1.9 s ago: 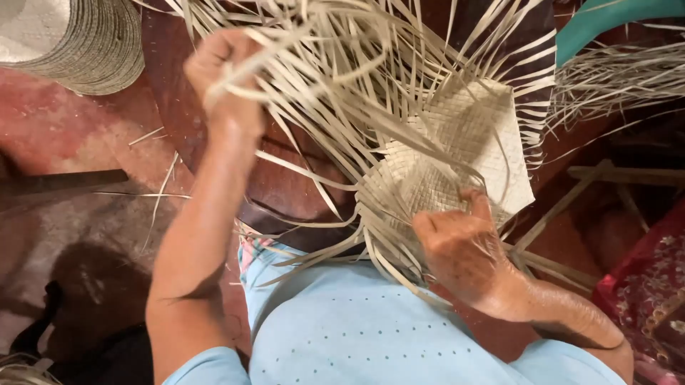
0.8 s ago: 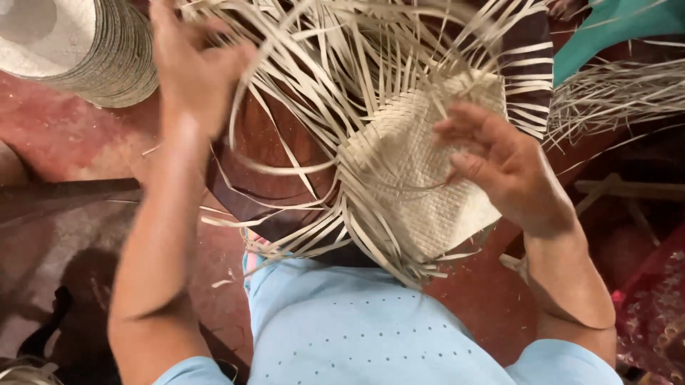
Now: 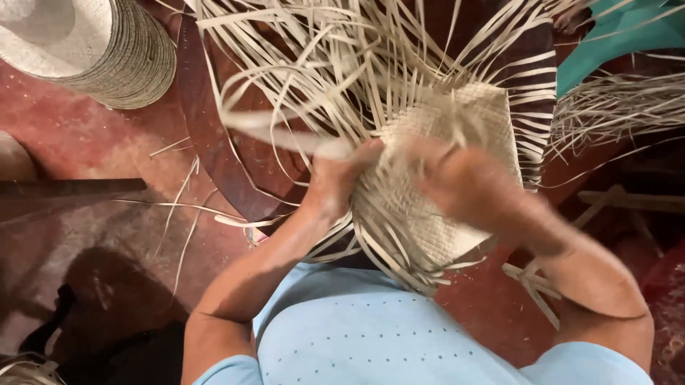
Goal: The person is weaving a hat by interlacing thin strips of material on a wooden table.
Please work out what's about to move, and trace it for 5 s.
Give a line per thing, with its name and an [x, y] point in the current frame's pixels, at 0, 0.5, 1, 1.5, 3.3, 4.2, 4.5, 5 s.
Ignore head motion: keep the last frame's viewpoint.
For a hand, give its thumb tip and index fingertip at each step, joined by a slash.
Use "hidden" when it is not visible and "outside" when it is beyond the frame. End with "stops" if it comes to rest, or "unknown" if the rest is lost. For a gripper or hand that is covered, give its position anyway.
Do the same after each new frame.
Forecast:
partly woven straw hat with loose strips: [433, 150] [424, 160] [429, 169] [436, 165] [432, 165] [435, 165] [430, 171] [437, 172]
left hand: [381, 146]/[365, 172] [379, 163]/[380, 165] [390, 173]/[386, 173] [388, 161]/[397, 178] [208, 302]/[205, 302] [360, 207]/[359, 205] [352, 203]/[352, 202] [348, 187]/[347, 180]
right hand: [402, 162]/[398, 176] [380, 153]/[385, 159] [379, 164]/[377, 161] [354, 176]/[363, 175] [391, 218]/[395, 234] [389, 228]/[422, 246] [425, 220]/[414, 220] [563, 179]/[565, 168]

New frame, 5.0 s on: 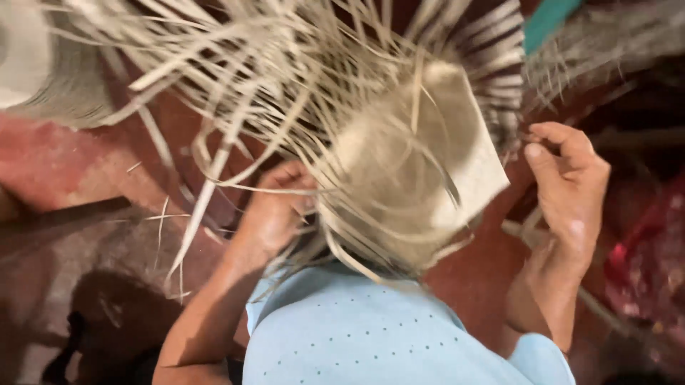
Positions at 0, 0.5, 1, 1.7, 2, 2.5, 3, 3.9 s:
partly woven straw hat with loose strips: [401, 155] [372, 92] [368, 107] [358, 92] outside outside outside [339, 14]
left hand: [312, 186]/[309, 179] [271, 61]/[271, 57] [261, 101]/[262, 95] [265, 95]/[264, 83] outside [340, 103]/[339, 118] [329, 110]/[326, 125] [337, 125]/[348, 127]
right hand: [530, 142]/[532, 129] [429, 270]/[421, 276] [497, 206]/[487, 186] [414, 58]/[423, 40] [388, 10]/outside outside [444, 224]/[422, 228] [550, 91]/[551, 97]

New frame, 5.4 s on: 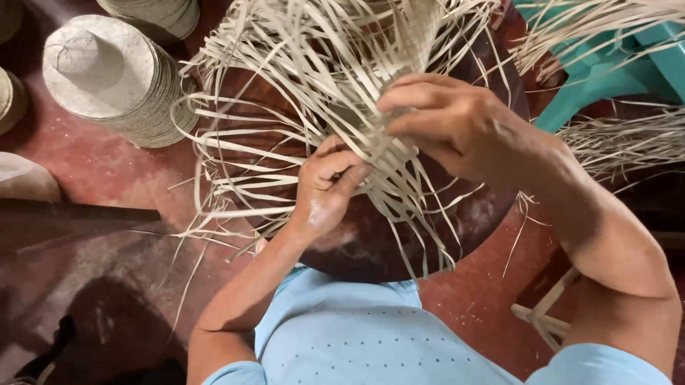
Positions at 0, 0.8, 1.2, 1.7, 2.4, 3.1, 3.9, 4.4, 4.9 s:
partly woven straw hat with loose strips: [380, 64] [377, 77] [376, 73] [374, 69] [372, 65] [383, 60] [386, 82] [389, 84] [384, 65]
left hand: [370, 165]/[375, 162] [362, 176]/[362, 170] [365, 170]/[378, 169] [365, 159]/[376, 162] [370, 156]/[378, 151] [366, 148]/[374, 149] [375, 154]/[379, 151] [382, 155]/[384, 152] [372, 153]/[372, 158]
right hand: [400, 131]/[386, 127] [393, 169]/[380, 100] [357, 154]/[370, 163] [358, 169]/[359, 160] [353, 152]/[370, 151] [356, 132]/[372, 146] [414, 185]/[413, 176] [413, 185]/[402, 189] [382, 147]/[356, 140]

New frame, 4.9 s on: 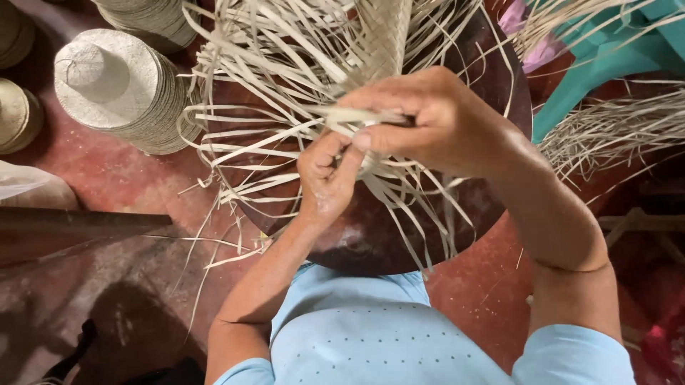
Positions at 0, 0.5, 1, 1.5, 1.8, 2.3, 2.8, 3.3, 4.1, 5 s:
partly woven straw hat with loose strips: [369, 51] [369, 64] [373, 68] [377, 68] [376, 54] [369, 42] [374, 61] [374, 62] [366, 46] [360, 51]
left hand: [365, 143]/[366, 148] [359, 136]/[365, 144] [371, 136]/[371, 136] [371, 133]/[373, 134] [378, 139]/[370, 153] [370, 137]/[349, 167] [370, 121]/[377, 142] [381, 121]/[386, 124] [365, 125]/[365, 153] [360, 125]/[368, 122]
right hand: [368, 133]/[342, 128] [385, 162]/[415, 172] [402, 174]/[418, 174] [398, 168]/[415, 187] [379, 136]/[385, 161] [368, 115]/[391, 115] [387, 150]/[421, 161] [415, 149]/[431, 165] [365, 124]/[409, 121] [381, 124]/[390, 130]

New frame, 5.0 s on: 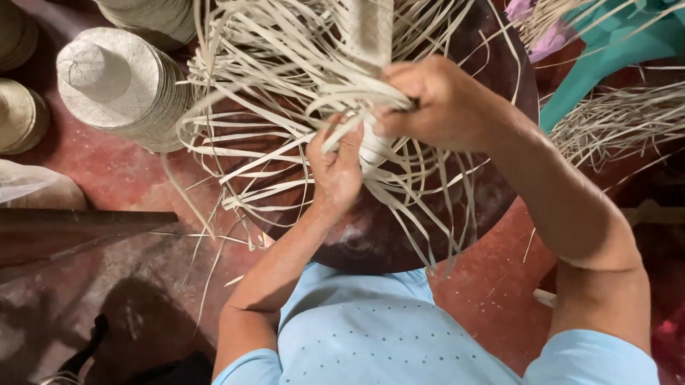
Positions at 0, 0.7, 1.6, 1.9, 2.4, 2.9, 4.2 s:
partly woven straw hat with loose strips: [353, 48] [376, 66] [368, 77] [368, 77] [365, 77] [367, 73] [354, 61]
left hand: [355, 124]/[364, 121] [386, 125]/[387, 123] [251, 109]/[211, 99] [359, 166]/[327, 159] [354, 150]/[349, 132] [372, 140]/[372, 141] [341, 121]/[340, 121]
right hand: [377, 124]/[386, 129] [413, 260]/[408, 220] [423, 179]/[435, 182] [416, 176]/[429, 185] [410, 179]/[424, 187] [416, 187]/[411, 188] [343, 193]/[337, 203]

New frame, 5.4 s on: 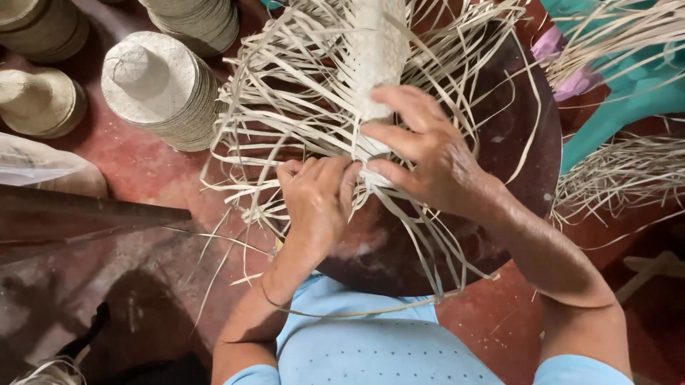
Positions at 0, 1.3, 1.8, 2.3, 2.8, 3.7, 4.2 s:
partly woven straw hat with loose strips: [369, 75] [417, 107] [453, 137] [472, 125] [463, 120] [458, 115] [452, 128]
left hand: [360, 162]/[356, 167] [387, 189]/[386, 197] [415, 217]/[415, 216] [438, 214]/[436, 219] [439, 210]/[442, 209] [426, 185]/[427, 190] [423, 194]/[427, 193]

